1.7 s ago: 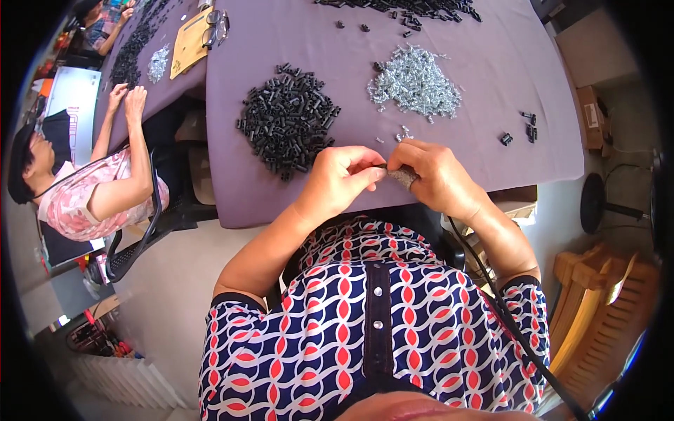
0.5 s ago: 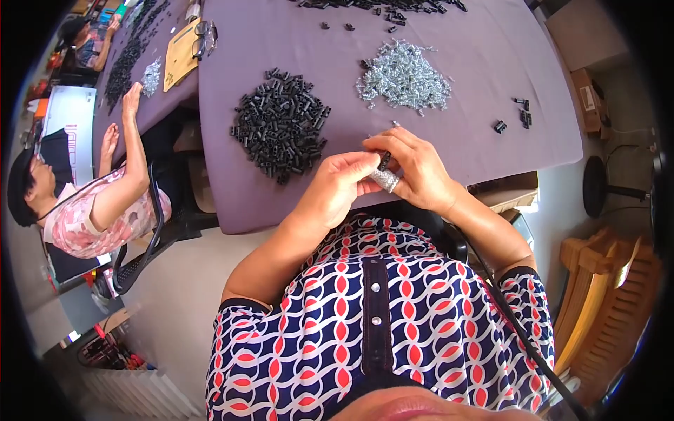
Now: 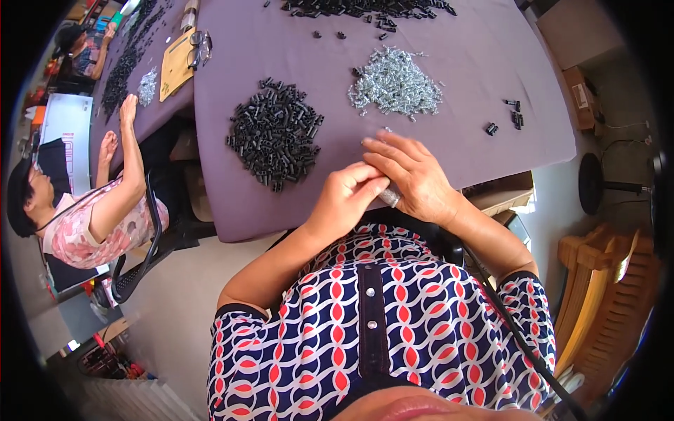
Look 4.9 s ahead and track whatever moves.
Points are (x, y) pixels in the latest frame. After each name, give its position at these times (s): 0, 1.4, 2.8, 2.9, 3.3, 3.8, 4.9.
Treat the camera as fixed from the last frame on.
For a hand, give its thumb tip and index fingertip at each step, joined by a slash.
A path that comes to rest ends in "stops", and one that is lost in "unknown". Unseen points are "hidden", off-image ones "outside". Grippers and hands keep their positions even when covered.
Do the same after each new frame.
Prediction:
small black plastic tube part: hidden (352, 137) (357, 141) (360, 143) (366, 159) stops
bunch of black plastic parts: hidden hidden hidden hidden outside (374, 1) (324, 69)
left hand: (385, 184)/(387, 179) (348, 145)/(349, 138) (350, 148)/(359, 145) (353, 148)/(359, 144) (361, 163)/(364, 158) (367, 167)/(371, 160) (365, 162)/(368, 156)
right hand: (381, 187)/(370, 154) (381, 143)/(382, 132) (399, 78)/(394, 71) (400, 49)/(394, 42) (369, 24)/(370, 9) (357, 10)/outside (315, 94)/(303, 74)

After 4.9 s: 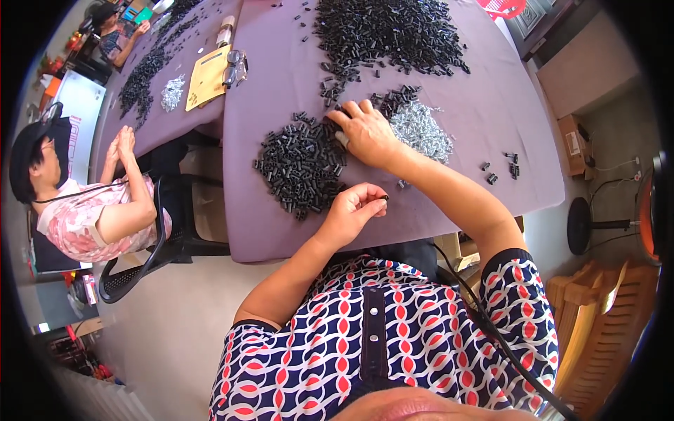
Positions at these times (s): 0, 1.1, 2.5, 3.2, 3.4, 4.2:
small black plastic tube part: (384, 197) (386, 204) (386, 146) (415, 166) (399, 155) (407, 157)
pile of small silver springs: (420, 133) (420, 133) (415, 141) (428, 165) stops
left hand: (381, 202)/(384, 198) (383, 211)/(386, 205) (386, 150)/(385, 144) (413, 169)/(411, 163) (399, 160)/(395, 153) (408, 162)/(405, 155)
right hand: (340, 135)/(331, 114) (373, 62)/(377, 43) (408, 110)/(402, 103) (423, 143)/(415, 133) (420, 115)/(419, 107) (419, 118)/(415, 109)

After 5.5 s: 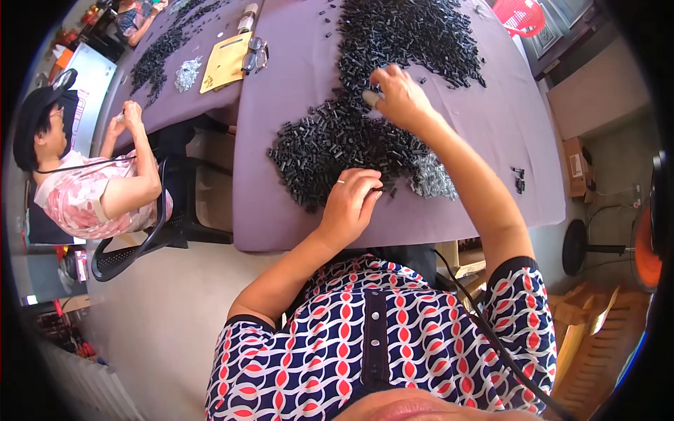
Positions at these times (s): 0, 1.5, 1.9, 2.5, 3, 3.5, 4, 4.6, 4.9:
small black plastic tube part: (377, 189) (381, 209) (372, 212) (362, 206) (376, 211) (365, 213) (358, 215) (363, 217) (363, 217)
left hand: (376, 193)/(377, 186) (377, 215)/(382, 209) (368, 215)/(373, 212) (358, 211)/(363, 204) (371, 216)/(375, 211) (362, 218)/(367, 212) (355, 219)/(359, 213) (359, 222)/(364, 216) (360, 222)/(364, 216)
right hand: (366, 98)/(373, 82) (399, 215)/(391, 202) (424, 210)/(417, 195) (424, 216)/(406, 192) (433, 221)/(422, 198) (427, 211)/(408, 189) (405, 213)/(383, 193) (412, 205)/(389, 178) (405, 205)/(387, 179)

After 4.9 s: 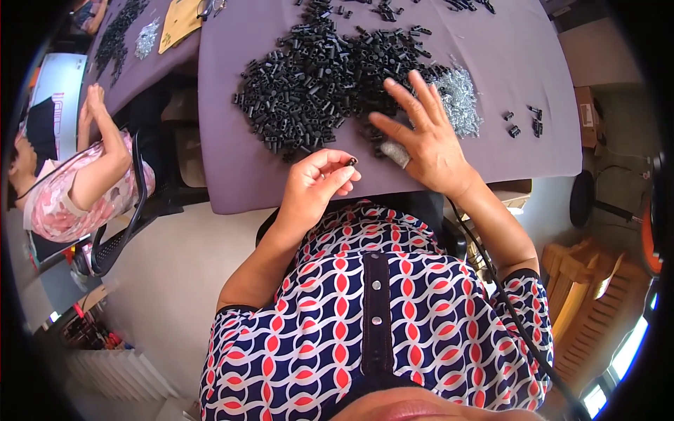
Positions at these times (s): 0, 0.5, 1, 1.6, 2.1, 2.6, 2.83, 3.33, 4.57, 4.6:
small black plastic tube part: (352, 162) (356, 164) (351, 168) (375, 163) (402, 173) (397, 160) (401, 157) (418, 173) (495, 124) (495, 124)
left hand: (348, 168)/(353, 161) (349, 169)/(355, 163) (347, 172)/(352, 165) (367, 168)/(372, 163) (388, 174)/(393, 171) (382, 165)/(390, 167) (387, 159)/(391, 156) (399, 172)/(417, 181) (369, 134)/(368, 127) (367, 133)/(367, 127)
right hand: (403, 144)/(378, 115) (416, 159)/(396, 135) (365, 153)/(358, 142) (397, 160)/(389, 150) (409, 172)/(407, 167) (409, 179)/(394, 128) (394, 181)/(395, 128) (398, 187)/(393, 158) (444, 166)/(428, 141) (444, 166)/(429, 141)

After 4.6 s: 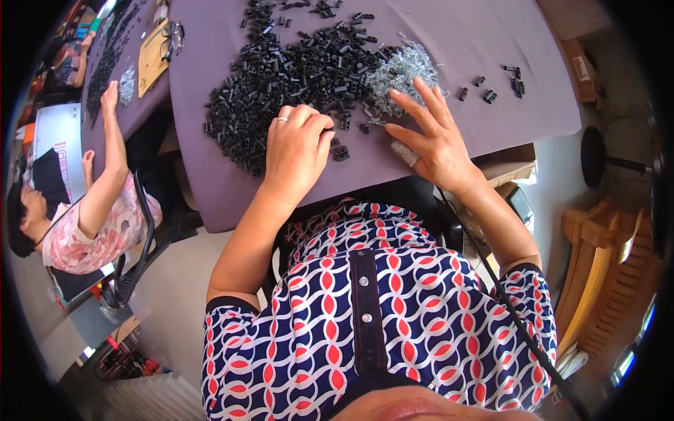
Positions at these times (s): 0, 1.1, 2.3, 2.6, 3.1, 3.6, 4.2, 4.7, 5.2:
small black plastic tube part: hidden (330, 151) (349, 149) (346, 148) (347, 145) (345, 142) (360, 177) (322, 167) (321, 163)
left hand: (329, 133)/(326, 127) (318, 148)/(330, 142) (343, 151)/(353, 136) (335, 145)/(349, 132) (340, 145)/(351, 132) (330, 140)/(334, 132) (354, 180)/(359, 171) (317, 173)/(324, 167) (312, 166)/(322, 159)
right hand: (418, 149)/(394, 128) (417, 137)/(403, 125) (368, 144)/(370, 138) (368, 151)/(370, 147) (366, 146)/(369, 142) (363, 150)/(365, 144) (371, 182)/(367, 172) (377, 133)/(371, 121) (365, 130)/(357, 120)

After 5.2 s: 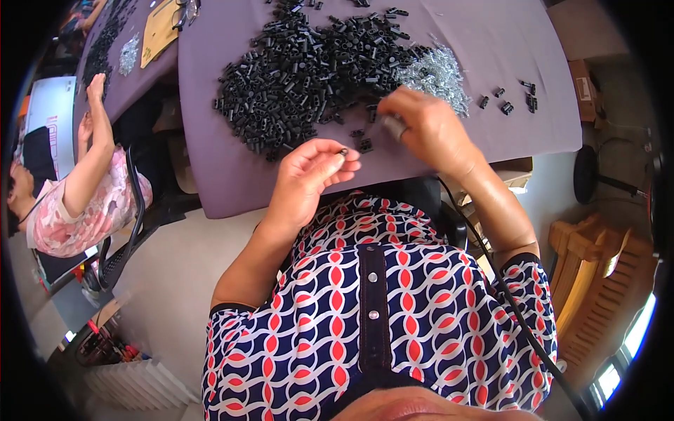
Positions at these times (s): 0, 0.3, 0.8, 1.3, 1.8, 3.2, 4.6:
small black plastic tube part: (343, 153) (380, 145) (340, 138) (340, 144) (342, 143) (371, 145) (381, 151)
left hand: (335, 155)/(345, 149) (370, 148)/(379, 139) (334, 140)/(344, 131) (333, 146)/(344, 139) (333, 146)/(340, 139) (365, 151)/(369, 143) (377, 157)/(377, 152)
right hand: (392, 125)/(385, 114) (369, 107)/(365, 93) (398, 102)/(387, 89) (400, 117)/(390, 107) (375, 106)/(367, 100) (393, 135)/(384, 132) (400, 161)/(384, 142)

